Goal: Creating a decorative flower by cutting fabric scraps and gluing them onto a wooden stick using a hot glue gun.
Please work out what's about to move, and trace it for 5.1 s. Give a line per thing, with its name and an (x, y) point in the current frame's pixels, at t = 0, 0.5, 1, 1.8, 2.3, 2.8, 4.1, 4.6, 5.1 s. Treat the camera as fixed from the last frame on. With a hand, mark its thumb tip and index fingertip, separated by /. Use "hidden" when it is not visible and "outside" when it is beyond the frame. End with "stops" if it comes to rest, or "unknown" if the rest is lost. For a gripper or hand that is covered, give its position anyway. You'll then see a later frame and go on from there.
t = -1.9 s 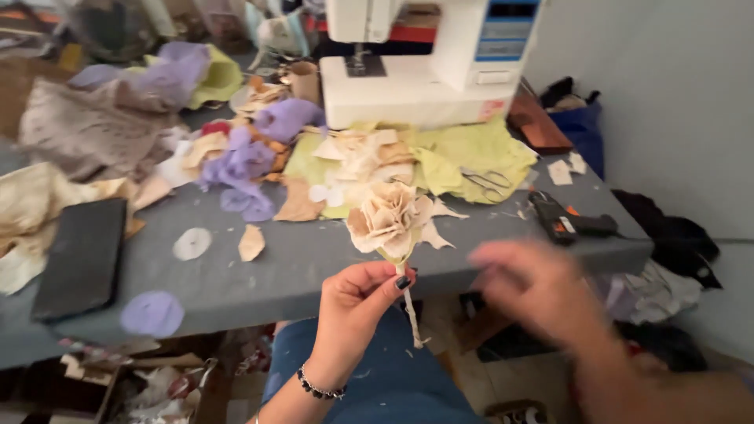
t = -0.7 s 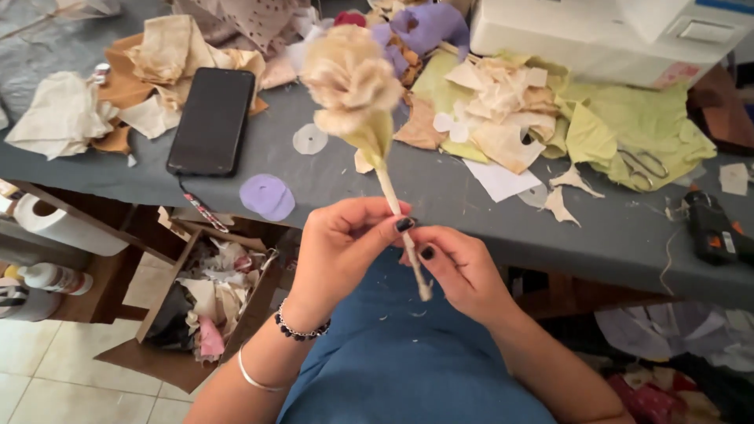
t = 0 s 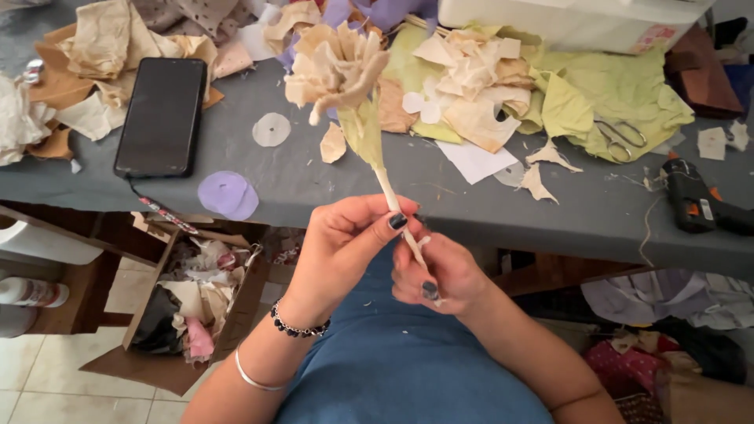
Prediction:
cream fabric flower on a stick: (363, 137) (353, 151) (380, 147) (405, 150) (393, 161) (401, 144) (332, 103) (255, 115) (307, 114)
left hand: (409, 219)/(418, 207) (420, 222)/(406, 213) (415, 233)/(429, 222) (422, 243)/(444, 229) (436, 239)/(425, 230) (430, 238)/(453, 227) (424, 230)/(437, 232) (400, 217)/(411, 221) (422, 239)/(431, 247)
right hand: (426, 223)/(401, 267) (418, 241)/(419, 235) (423, 253)/(402, 277) (421, 256)/(401, 285) (411, 250)/(408, 266) (421, 255)/(402, 282) (433, 253)/(413, 256) (420, 300)/(419, 289) (446, 273)/(452, 301)

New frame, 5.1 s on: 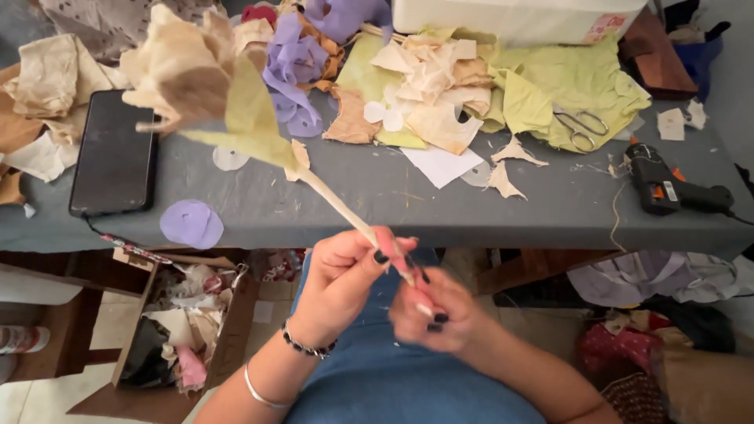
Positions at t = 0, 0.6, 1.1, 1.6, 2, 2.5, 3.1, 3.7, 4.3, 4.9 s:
cream fabric flower on a stick: (259, 135) (281, 131) (285, 109) (196, 139) (235, 146) (336, 80) (488, 68) (504, 84) (519, 74) (525, 65)
black hot glue gun: (661, 185) (661, 185) (661, 185) (661, 185) (661, 185) (661, 185) (671, 187) (738, 306) (736, 306) (713, 315)
left hand: (386, 252)/(397, 258) (412, 258)/(412, 245) (411, 262)/(411, 263) (391, 243)/(389, 244) (402, 254)/(402, 258) (494, 230)/(489, 229) (599, 209)/(604, 209) (621, 212)/(611, 220) (631, 215)/(621, 221) (632, 215)/(623, 218)
right hand: (419, 282)/(428, 308) (415, 262)/(404, 270) (419, 273)/(447, 305) (404, 279)/(432, 252) (427, 265)/(416, 275) (650, 256)/(615, 244) (691, 233)/(688, 169) (704, 318)/(722, 288) (709, 316)/(716, 286) (695, 308)/(703, 295)

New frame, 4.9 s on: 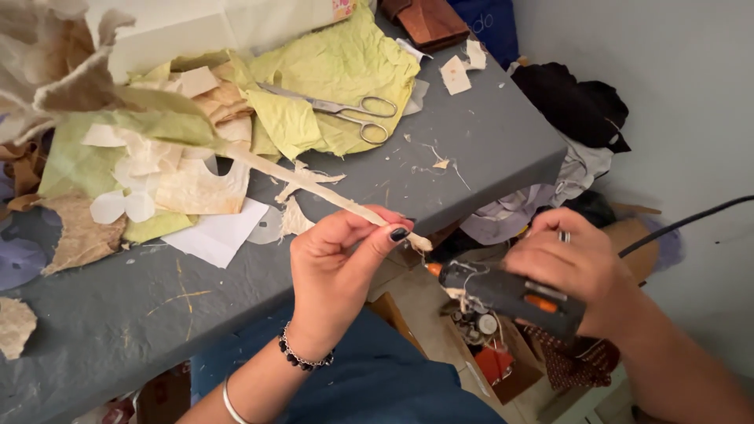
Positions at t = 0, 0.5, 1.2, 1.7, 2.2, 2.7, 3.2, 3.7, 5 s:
cream fabric flower on a stick: (174, 127) (177, 126) outside outside outside outside outside outside outside
black hot glue gun: (516, 297) (515, 279) (448, 143) stops
small frayed cream fabric scrap: (295, 219) (295, 219) (295, 219) (295, 219) (295, 219) (295, 219) (295, 219) (332, 218) (343, 189)
left hand: (398, 234)/(392, 241) (397, 241)/(399, 240) (286, 285)/(286, 279) (222, 328)/(208, 333) (229, 339)/(220, 341) (179, 372)/(179, 367) (134, 415)/(135, 412) (158, 392)/(152, 389) (167, 361)/(166, 356)
right hand: (501, 294)/(508, 271) (496, 281)/(506, 253) (477, 145)/(485, 148) (305, 366)/(342, 334) (285, 313)/(330, 288) (383, 241)/(386, 259) (289, 255)/(297, 237) (357, 215)/(327, 203) (349, 189)/(351, 197)

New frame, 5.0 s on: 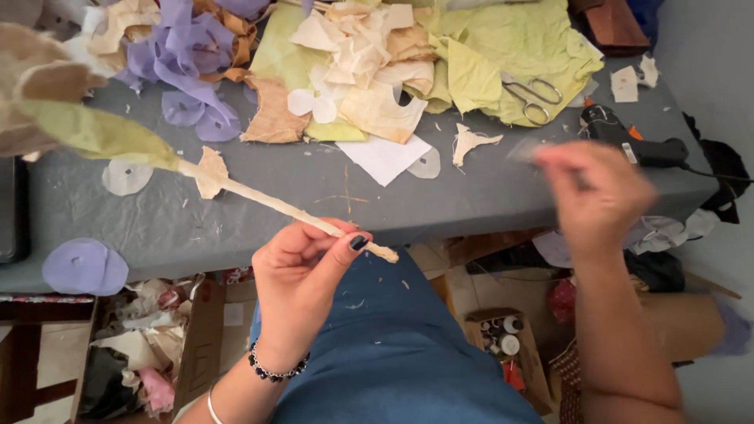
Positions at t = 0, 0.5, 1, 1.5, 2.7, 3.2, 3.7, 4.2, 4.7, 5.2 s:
cream fabric flower on a stick: (124, 141) (129, 131) (69, 166) (12, 229) (59, 211) (73, 224) (82, 234) (130, 236) (130, 217) (134, 223)
left hand: (357, 240)/(353, 236) (355, 241)/(350, 238) (332, 254)/(326, 251) (309, 278)/(301, 279) (322, 276)/(324, 280) (333, 276)/(334, 278) (334, 276)/(335, 278) (361, 283)/(362, 284) (355, 283)/(358, 274) (361, 280)/(365, 279)
right hand: (534, 152)/(534, 160) (537, 149)/(549, 167) (501, 222)/(502, 226) (426, 277)/(433, 279) (508, 248)/(500, 253) (557, 254)/(545, 247) (417, 300)/(428, 291) (397, 284)/(429, 245) (496, 281)/(483, 291) (407, 330)/(427, 301)

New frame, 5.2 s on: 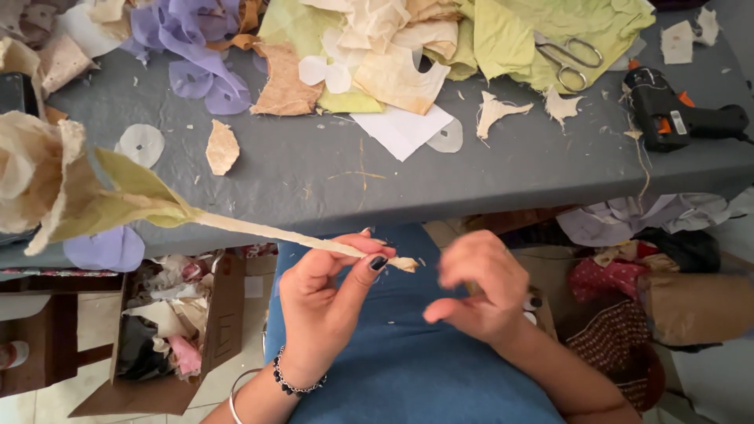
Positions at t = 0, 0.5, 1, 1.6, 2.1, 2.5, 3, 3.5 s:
cream fabric flower on a stick: (141, 200) (171, 167) (142, 169) (252, 150) (309, 176) (328, 186) (362, 238) (191, 182)
left hand: (376, 259)/(380, 258) (384, 270)/(390, 266) (371, 259)/(372, 252) (391, 261)/(403, 258) (360, 261)/(374, 250) (352, 257)/(367, 248) (331, 267)/(344, 255) (355, 270)/(365, 268)
right hand: (424, 312)/(445, 281) (505, 233)/(497, 235) (627, 216)/(638, 227) (511, 275)/(515, 276) (479, 258)/(460, 257) (476, 265)/(460, 279) (454, 269)/(435, 272) (438, 318)/(459, 300)

